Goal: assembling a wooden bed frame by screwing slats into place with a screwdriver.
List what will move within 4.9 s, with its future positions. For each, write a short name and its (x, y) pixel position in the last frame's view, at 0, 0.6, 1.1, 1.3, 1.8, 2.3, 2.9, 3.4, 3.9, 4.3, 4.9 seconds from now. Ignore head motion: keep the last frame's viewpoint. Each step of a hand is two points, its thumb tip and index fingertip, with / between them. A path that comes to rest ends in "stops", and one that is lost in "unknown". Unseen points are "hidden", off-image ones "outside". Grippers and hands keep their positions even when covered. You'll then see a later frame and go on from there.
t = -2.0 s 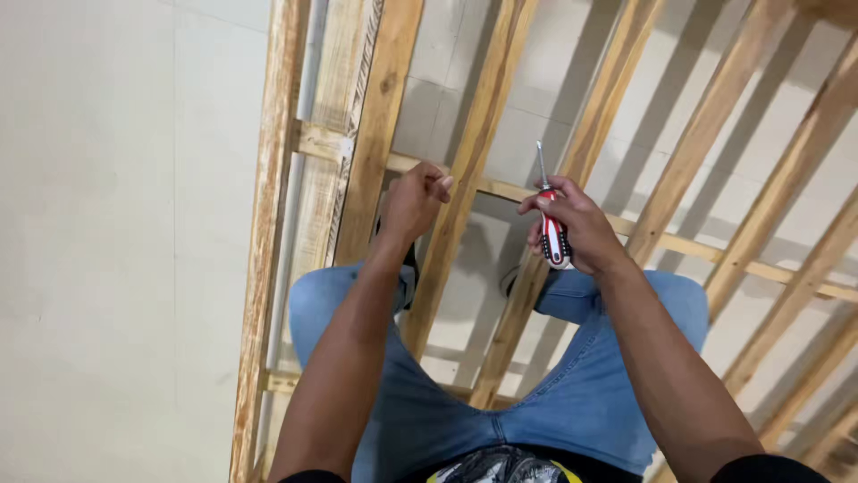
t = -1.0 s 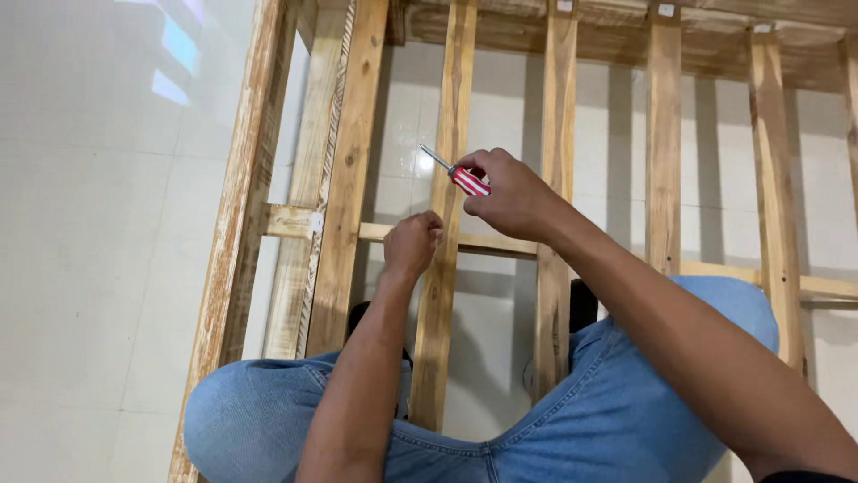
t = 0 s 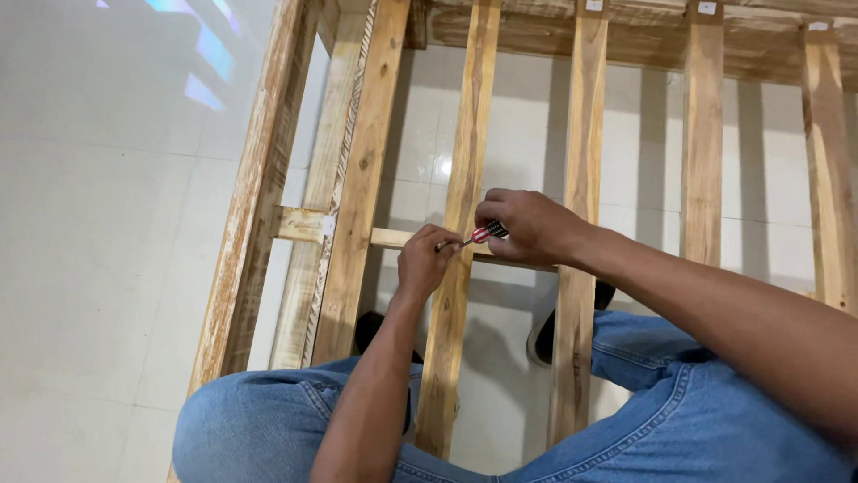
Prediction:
red, white and black screwdriver: (480, 235) (472, 234) (471, 235) (472, 233) (469, 229) (462, 236) (457, 231) (459, 227) (457, 228) (454, 233) (450, 238)
right hand: (491, 240)/(479, 225) (482, 239)/(472, 226) (484, 239)/(471, 226) (485, 237)/(472, 225) (472, 227)/(469, 215) (480, 236)/(457, 225) (457, 229)/(475, 210) (468, 224)/(481, 202) (469, 224)/(463, 203) (461, 236)/(464, 214) (450, 239)/(467, 221)

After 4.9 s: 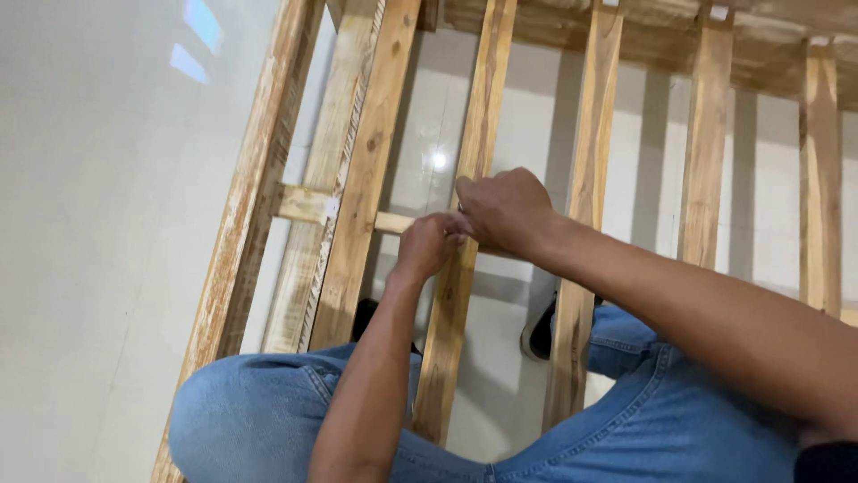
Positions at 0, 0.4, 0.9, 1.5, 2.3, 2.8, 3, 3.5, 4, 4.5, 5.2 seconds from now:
left hand: (465, 239)/(464, 237) (459, 237)/(459, 233) (458, 233)/(452, 234) (468, 231)/(462, 220) (461, 233)/(458, 229) (444, 228)/(447, 228) (447, 237)/(454, 233) (448, 238)/(450, 238) (467, 229)/(461, 218) (464, 242)/(443, 235) (455, 238)/(450, 237)
right hand: (460, 221)/(478, 204) (463, 217)/(471, 199) (455, 221)/(462, 196) (450, 223)/(467, 200) (452, 209)/(471, 207) (454, 233)/(454, 218) (454, 227)/(458, 206) (455, 230)/(464, 213) (458, 222)/(467, 204) (458, 232)/(455, 213) (461, 233)/(458, 222)

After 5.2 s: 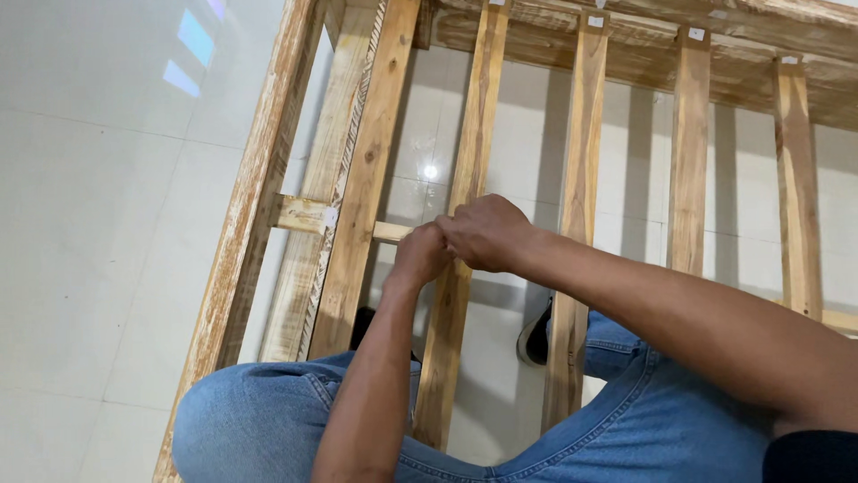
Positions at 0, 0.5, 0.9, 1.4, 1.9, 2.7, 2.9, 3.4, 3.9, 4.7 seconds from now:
right hand: (457, 243)/(454, 232) (459, 241)/(453, 234) (462, 241)/(463, 227) (470, 241)/(442, 233) (464, 241)/(474, 221) (471, 242)/(458, 226) (450, 256)/(461, 215) (467, 224)/(481, 206) (465, 237)/(474, 220) (468, 223)/(476, 205)

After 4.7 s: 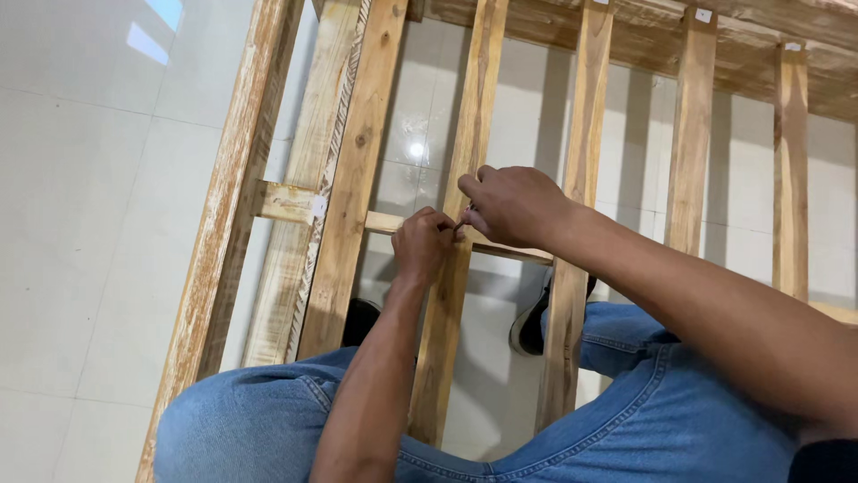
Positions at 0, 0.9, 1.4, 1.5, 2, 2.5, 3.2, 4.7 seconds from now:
red, white and black screwdriver: (464, 219) (467, 213) (477, 204) (476, 204) (475, 205) (472, 207) (470, 212) (464, 206)
right hand: (469, 217)/(478, 197) (481, 215)/(466, 206) (479, 201)/(479, 180) (478, 200)/(479, 179) (477, 202)/(476, 182) (474, 202)/(471, 190) (476, 215)/(470, 198) (460, 193)/(472, 182)

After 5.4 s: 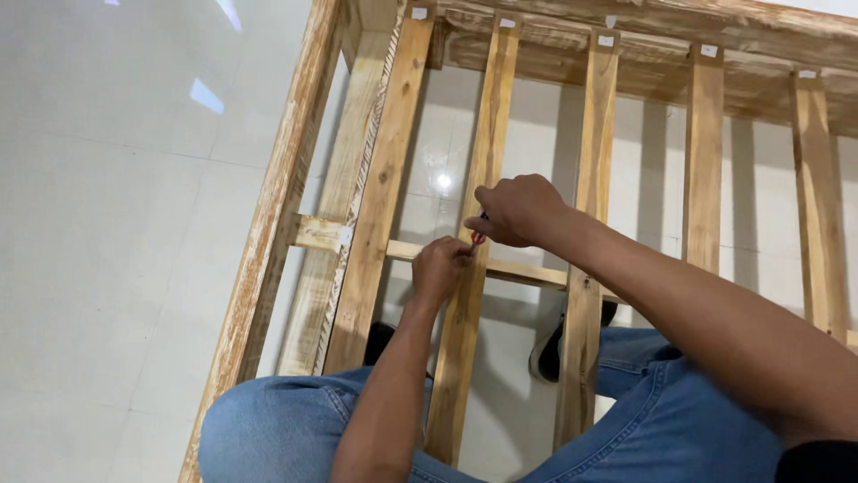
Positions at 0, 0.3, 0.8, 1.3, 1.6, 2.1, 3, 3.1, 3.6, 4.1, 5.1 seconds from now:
red, white and black screwdriver: (479, 235) (476, 237) (480, 233) (479, 235) (473, 235) (474, 246) (472, 245) (471, 246) (469, 242) (476, 243) (469, 250)
right hand: (478, 224)/(495, 209) (473, 226)/(494, 208) (480, 230)/(487, 203) (486, 233)/(492, 213) (478, 234)/(479, 214) (484, 251)/(488, 235) (478, 247)/(481, 236) (476, 247)/(482, 237) (467, 238)/(482, 224) (482, 236)/(499, 218) (471, 247)/(493, 225)

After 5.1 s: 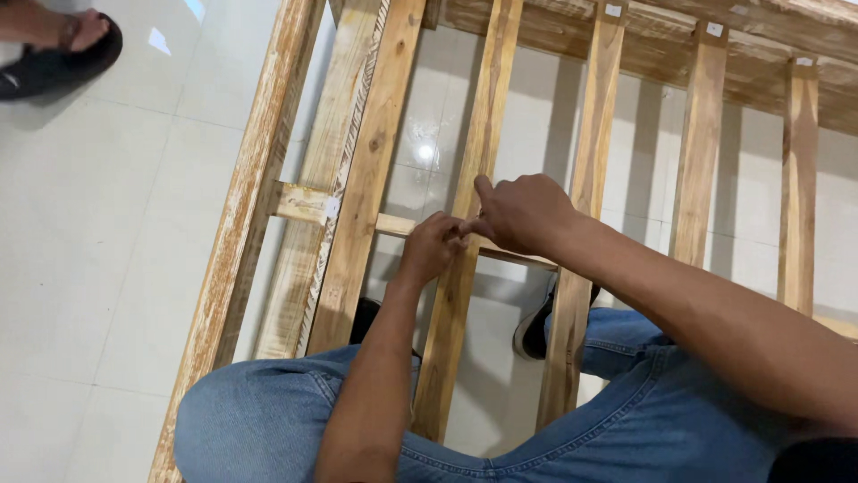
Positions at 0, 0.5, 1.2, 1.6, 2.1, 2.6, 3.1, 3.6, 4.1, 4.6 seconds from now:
red, white and black screwdriver: (468, 228) (475, 227) (475, 225) (475, 224) (495, 191) (504, 200) (491, 216) stops
right hand: (471, 226)/(494, 202) (485, 229)/(478, 216) (482, 222)/(497, 209) (484, 226)/(484, 205) (506, 198)/(492, 167) (514, 206)/(501, 179) (499, 219)/(489, 195) (496, 219)/(489, 197) (486, 216)/(498, 205) (483, 207)/(499, 204)

